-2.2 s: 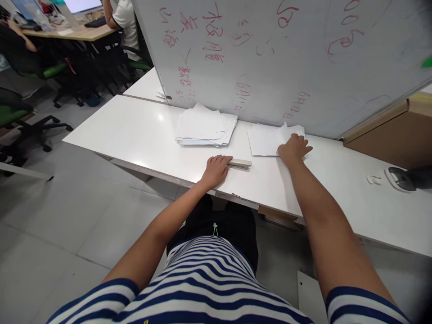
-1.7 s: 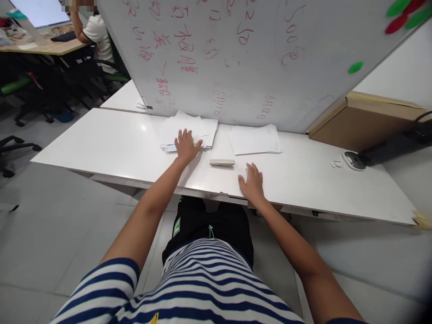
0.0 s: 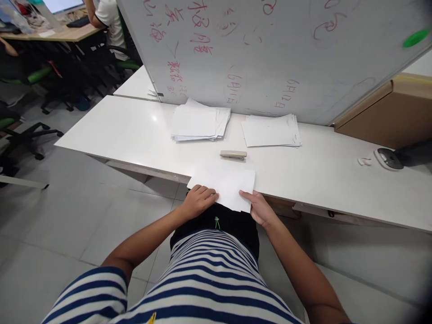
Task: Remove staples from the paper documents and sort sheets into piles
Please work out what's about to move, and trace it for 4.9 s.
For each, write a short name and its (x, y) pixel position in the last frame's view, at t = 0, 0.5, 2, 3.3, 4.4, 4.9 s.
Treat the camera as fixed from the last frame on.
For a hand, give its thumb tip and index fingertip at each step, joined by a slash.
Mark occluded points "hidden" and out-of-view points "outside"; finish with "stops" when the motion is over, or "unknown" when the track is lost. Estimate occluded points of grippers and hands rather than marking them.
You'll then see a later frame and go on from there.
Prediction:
blank white paper sheets: (223, 184) (226, 193) (234, 189) (239, 177) (242, 182) (239, 185)
left hand: (215, 200)/(219, 199) (202, 193)/(196, 185) (207, 147)/(201, 139) (217, 180)/(217, 174) (223, 181)/(222, 180) (222, 183)/(220, 182)
right hand: (239, 190)/(237, 187) (241, 197)/(241, 191) (247, 194)/(244, 192) (249, 186)/(249, 178) (254, 190)/(252, 187) (252, 192)/(250, 188)

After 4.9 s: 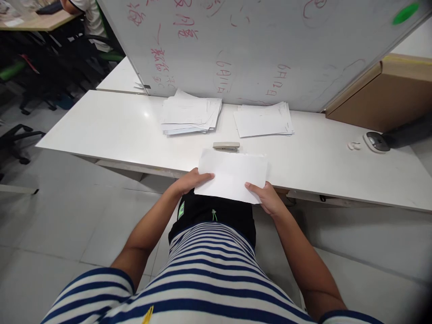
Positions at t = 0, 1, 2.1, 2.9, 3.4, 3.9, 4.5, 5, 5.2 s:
beige stapler: (226, 146) (226, 146) (235, 145) (236, 147) (230, 145) (222, 145) stops
blank white paper sheets: (232, 176) (235, 176) (258, 168) (258, 168) (272, 168) (269, 161) (259, 163) (263, 146) (270, 116)
left hand: (215, 175)/(214, 175) (219, 170)/(218, 171) (240, 137)/(241, 133) (239, 142)/(241, 137) (228, 134)/(229, 129) (218, 156)/(214, 143) stops
right hand: (245, 182)/(244, 178) (248, 181)/(248, 180) (270, 178)/(269, 180) (269, 177)/(269, 179) (286, 176)/(287, 177) (280, 174)/(284, 171) (270, 173)/(273, 172) (274, 152)/(277, 153) (282, 122)/(283, 125)

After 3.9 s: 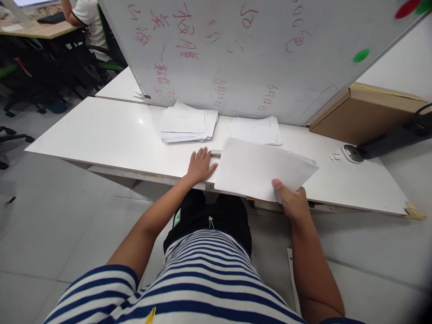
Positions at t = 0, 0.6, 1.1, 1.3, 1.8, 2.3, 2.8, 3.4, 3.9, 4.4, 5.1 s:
blank white paper sheets: (262, 169) (253, 171) (257, 156) (262, 128) (254, 133) stops
printed white paper sheets: hidden hidden hidden hidden hidden (186, 120) (188, 120) (187, 106) (230, 154) (237, 170) (232, 170)
right hand: (273, 181)/(276, 178) (263, 180)/(266, 180) (266, 161)/(269, 162) (273, 134)/(274, 137) (265, 137)/(267, 137) (253, 140)/(259, 128) (244, 157)/(243, 148) (245, 156)/(245, 146) (229, 163)/(227, 158) (248, 171)/(248, 170) (244, 173)/(244, 171)

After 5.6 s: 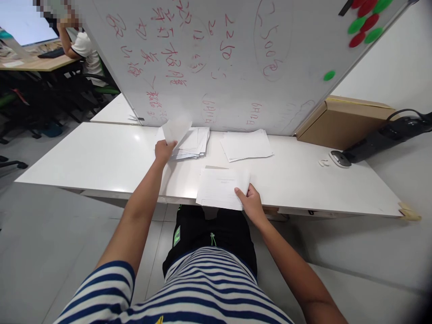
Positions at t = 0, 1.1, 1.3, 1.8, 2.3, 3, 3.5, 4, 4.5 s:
printed white paper sheets: (222, 188) (220, 204) (221, 209) (222, 214) (221, 210) (230, 202) (225, 213) stops
left hand: (176, 143)/(173, 149) (218, 219)/(219, 221) (216, 222)/(220, 224) (191, 205)/(189, 197) (195, 203)/(189, 212) (195, 201)/(194, 201) (197, 202)/(194, 200) (200, 204)/(199, 200) (204, 206)/(205, 203)
right hand: (236, 188)/(237, 185) (255, 202)/(237, 200) (247, 203)/(236, 203) (243, 212)/(239, 208) (244, 209)/(240, 205) (259, 203)/(260, 198) (247, 211)/(254, 202) (248, 207)/(249, 203) (242, 204)/(245, 202)

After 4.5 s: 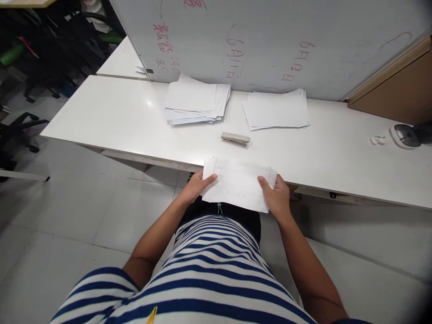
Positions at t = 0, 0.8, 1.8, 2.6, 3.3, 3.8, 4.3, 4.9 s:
printed white paper sheets: (238, 184) (252, 169) (246, 150) (276, 173) (262, 170) (262, 170) (261, 170) (281, 169)
left hand: (217, 175)/(217, 172) (220, 165)/(222, 164) (229, 154)/(226, 154) (247, 142)/(248, 130) (246, 152)/(251, 134) (246, 148)/(252, 134) (246, 153)/(251, 136) (233, 141)/(230, 124)
right hand: (260, 176)/(262, 175) (276, 176)/(271, 171) (258, 158)/(257, 156) (288, 181)/(290, 180) (274, 178)/(274, 175) (274, 178)/(275, 176) (274, 179)/(275, 177) (297, 182)/(299, 173)

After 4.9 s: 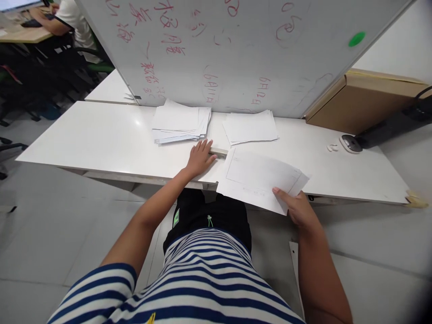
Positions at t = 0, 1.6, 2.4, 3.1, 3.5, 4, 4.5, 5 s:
printed white paper sheets: (260, 178) (256, 123) (251, 127) stops
white paper sheet: (177, 118) (177, 118) (177, 118) (179, 119) (181, 113) (179, 110) (187, 132) (208, 192)
left hand: (216, 156)/(213, 141) (211, 155)/(212, 146) (213, 157)/(211, 147) (195, 127)/(190, 124) (184, 117)/(180, 126) (177, 116)/(174, 123) (186, 142)/(178, 150) (227, 216)/(220, 203)
right hand: (273, 188)/(274, 181) (266, 126)/(269, 126) (247, 148)/(254, 136) stops

